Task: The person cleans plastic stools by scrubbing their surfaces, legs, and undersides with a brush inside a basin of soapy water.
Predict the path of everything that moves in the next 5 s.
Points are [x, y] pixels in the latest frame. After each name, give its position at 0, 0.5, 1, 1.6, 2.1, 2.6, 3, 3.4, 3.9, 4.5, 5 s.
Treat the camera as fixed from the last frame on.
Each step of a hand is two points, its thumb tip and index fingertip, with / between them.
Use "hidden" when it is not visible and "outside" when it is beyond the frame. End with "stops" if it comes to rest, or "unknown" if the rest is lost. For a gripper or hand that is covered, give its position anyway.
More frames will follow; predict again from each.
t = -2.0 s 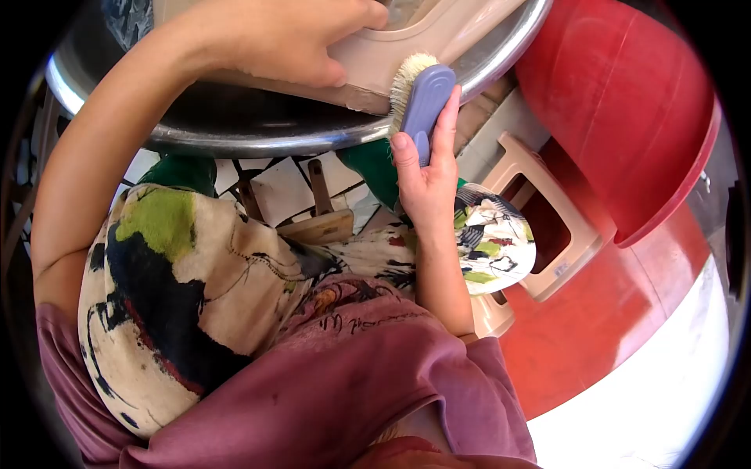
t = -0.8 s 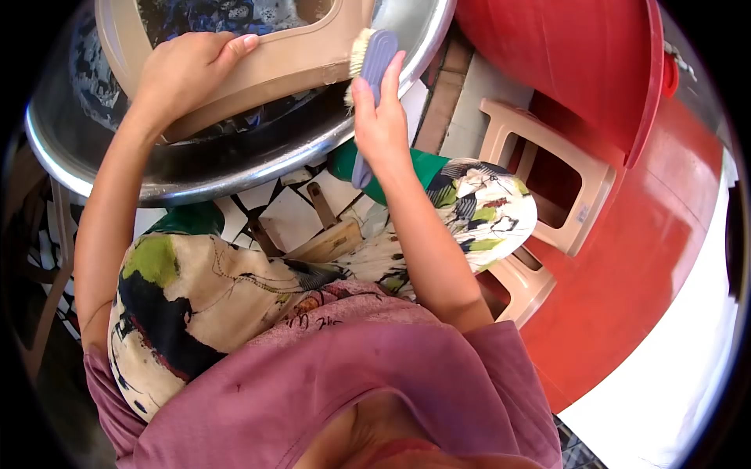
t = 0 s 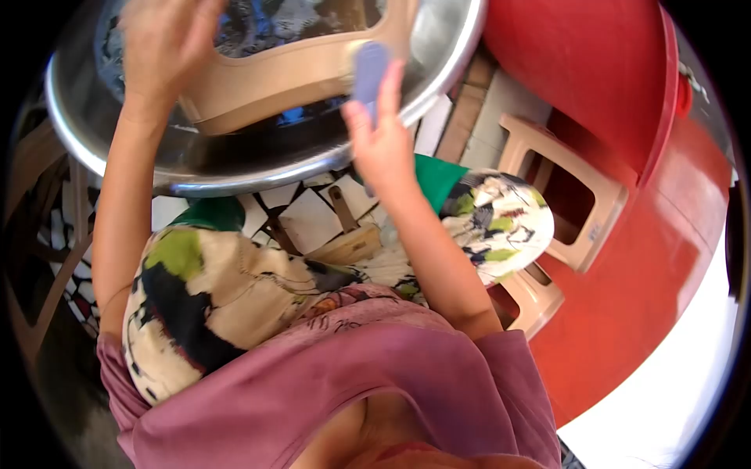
beige plastic stool: [276, 64] [288, 67] [260, 70] [277, 71] [284, 72] [275, 40] outside outside [286, 11] outside outside
purple scrub brush: [368, 84] [209, 131] [306, 90] [405, 75] [409, 78] [374, 68] [303, 112] [411, 83] [426, 63] [323, 86] [450, 67]
left hand: outside outside outside outside outside [227, 50]/[243, 62] [274, 8]/[287, 46] [358, 73]/[346, 52] [136, 18]/[189, 20] [176, 11]/[228, 1] outside/[329, 7]
right hand: [348, 105]/[402, 64] [230, 175]/[226, 108] [296, 126]/[335, 62] [364, 85]/[448, 51] [362, 87]/[447, 66] [345, 96]/[414, 45] [307, 151]/[354, 73] [384, 120]/[451, 55] [399, 82]/[457, 42] [309, 122]/[359, 51] [421, 88]/[493, 48]

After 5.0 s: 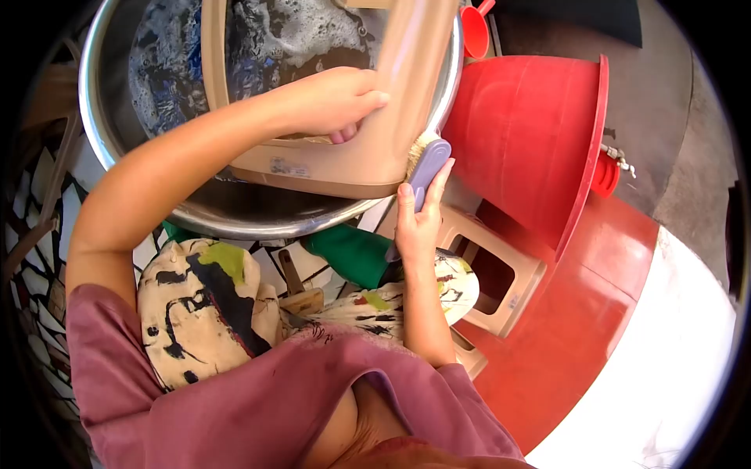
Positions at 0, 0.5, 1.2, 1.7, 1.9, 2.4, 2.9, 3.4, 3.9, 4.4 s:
beige plastic stool: [375, 82] [355, 100] [294, 39] [302, 28] [320, 55] [297, 22] [288, 30] [294, 24] [286, 20] [305, 10]
purple scrub brush: [425, 172] [418, 157] [415, 152] [413, 149] [375, 174] [294, 67] outside outside outside hidden
left hand: [387, 96]/[367, 113] outside/[356, 58] unknown
right hand: [404, 184]/[455, 162] [404, 167]/[446, 148] [393, 167]/[415, 150] [406, 162]/[436, 141] [366, 194]/[394, 161] [301, 94]/[311, 33] unknown

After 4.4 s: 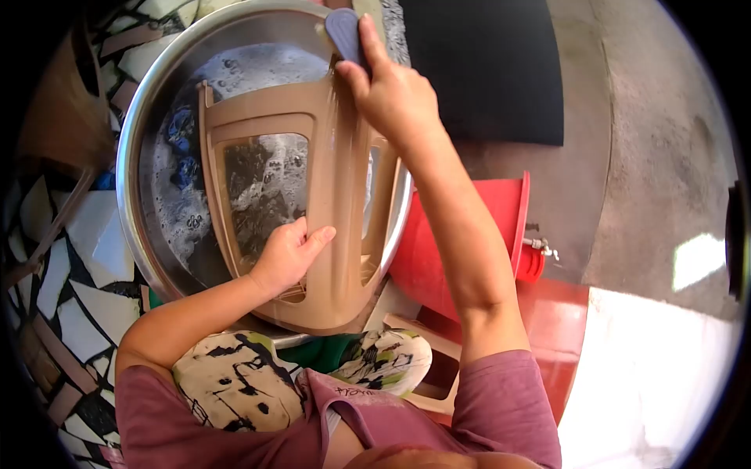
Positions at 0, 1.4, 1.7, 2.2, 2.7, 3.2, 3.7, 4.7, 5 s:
beige plastic stool: [323, 182] [337, 196] [327, 193] [326, 203] [313, 231] [307, 245] [307, 213] [350, 202] [346, 202]
purple scrub brush: [345, 41] [438, 136] [396, 230] [378, 250] [392, 206] [359, 253] [326, 286] [437, 126] [441, 86]
left hand: [327, 231]/[324, 237] [393, 229]/[379, 233] [382, 232]/[372, 228] [376, 203]/[378, 241] [366, 192]/[375, 233] [376, 208]/[362, 234] [282, 143]/[288, 159] [359, 222]/[362, 221] [364, 216]/[369, 217]
right hand: [343, 72]/[370, 28] [433, 141]/[452, 133] [387, 252]/[413, 221] [372, 267]/[394, 240] [374, 249]/[391, 224] [353, 271]/[375, 245] [322, 308]/[341, 274] [424, 149]/[457, 117] [432, 111]/[464, 78]

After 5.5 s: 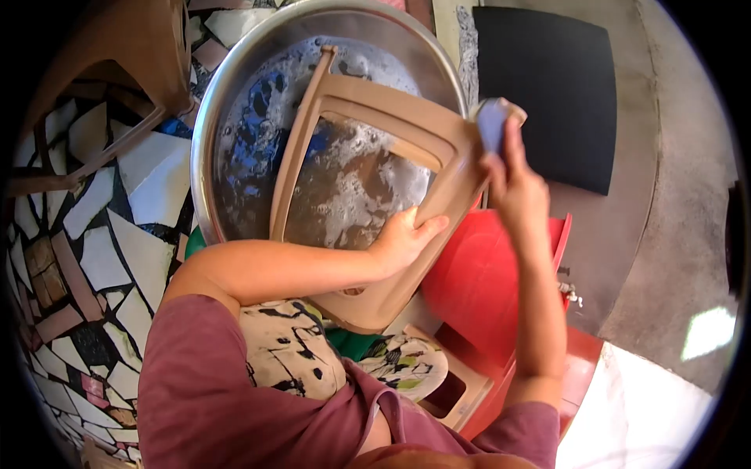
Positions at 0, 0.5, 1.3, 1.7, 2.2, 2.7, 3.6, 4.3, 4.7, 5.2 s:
beige plastic stool: [381, 193] [377, 193] [383, 167] [375, 168] [395, 174] [402, 184] [401, 187] [388, 188] [387, 188] [394, 189]
purple scrub brush: [492, 131] [515, 130] [485, 167] [451, 136] [469, 160] [433, 127] [466, 163] [481, 158] [482, 158] [486, 166]
blue cloth: [252, 129] [252, 129] [252, 129] [252, 129] [252, 129] [252, 129] [252, 129] [302, 162] [264, 124] [263, 125]
left hand: [447, 221]/[439, 216] [452, 230]/[434, 231] [351, 111]/[347, 120] [353, 127]/[357, 143] [369, 132]/[374, 146] [374, 133]/[380, 146] [447, 198]/[435, 197] [335, 130]/[321, 124] [316, 58]/[311, 65] [339, 125]/[326, 143]
right hand: [489, 156]/[513, 119] [506, 147]/[538, 118] [481, 169]/[499, 159] [444, 144]/[462, 125] [459, 158]/[482, 150] [436, 152]/[457, 128] [464, 188]/[487, 153] [477, 170]/[497, 145] [476, 171]/[496, 148] [482, 178]/[502, 154]

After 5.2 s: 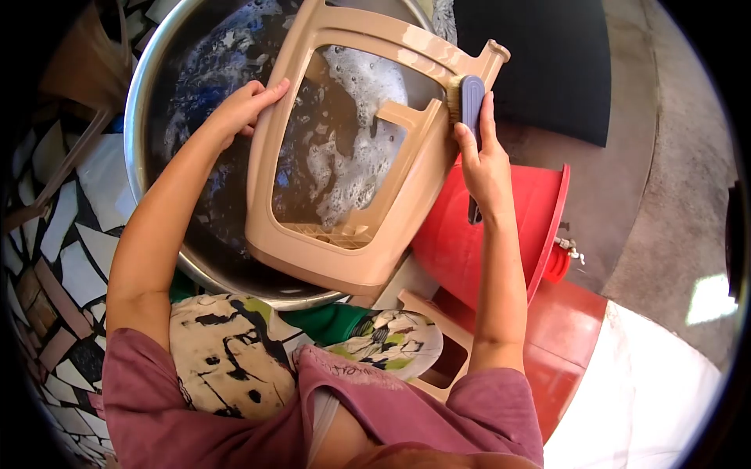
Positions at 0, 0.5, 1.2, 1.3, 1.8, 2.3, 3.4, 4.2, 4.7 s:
beige plastic stool: [358, 147] [354, 145] [347, 159] [344, 171] [358, 166] [370, 185] [384, 215] [414, 245] [440, 253]
purple scrub brush: [469, 111] [407, 84] [414, 90] [358, 102] [349, 193] [330, 256] [475, 301] [490, 305] [492, 305]
left hand: [287, 81]/[278, 104] [361, 120]/[333, 115] [352, 101]/[343, 114] [324, 96]/[339, 110] [351, 118]/[350, 136] [397, 146]/[387, 162] [422, 208]/[378, 191] [414, 253]/[372, 249] [438, 240]/[421, 221]
right hand: [466, 125]/[488, 96] [401, 98]/[430, 74] [396, 93]/[440, 60] [359, 132]/[381, 94] [343, 222]/[369, 177] [333, 276]/[347, 242] [515, 288]/[511, 269] [521, 298]/[517, 284] [521, 299]/[519, 283]

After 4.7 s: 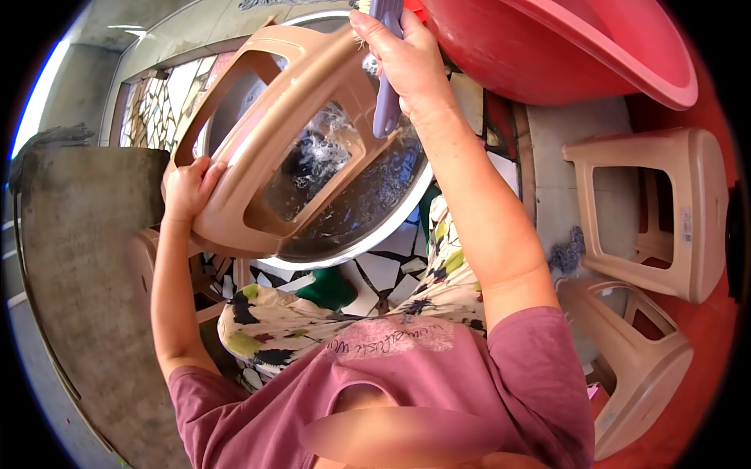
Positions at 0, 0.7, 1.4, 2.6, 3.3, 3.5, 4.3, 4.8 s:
beige plastic stool: [276, 135] [275, 133] [294, 113] [272, 124] [272, 124] [272, 124] [269, 128] [289, 146]
purple scrub brush: [386, 64] [382, 61] [373, 50] [286, 82] [328, 175] [349, 186] [337, 103] [297, 189]
left hand: [221, 162]/[206, 175] [193, 191]/[194, 169] [207, 107]/[191, 92] [322, 203]/[317, 198] [191, 190]/[206, 181] [222, 178]/[199, 155] [229, 195]/[228, 178] [257, 210]/[259, 188]
right hand: [360, 12]/[366, 4] [353, 29]/[362, 15] [341, 30]/[352, 32] [275, 112]/[285, 90] [331, 192]/[336, 162] [332, 182]/[346, 158] [319, 100]/[324, 79] [294, 196]/[296, 176]

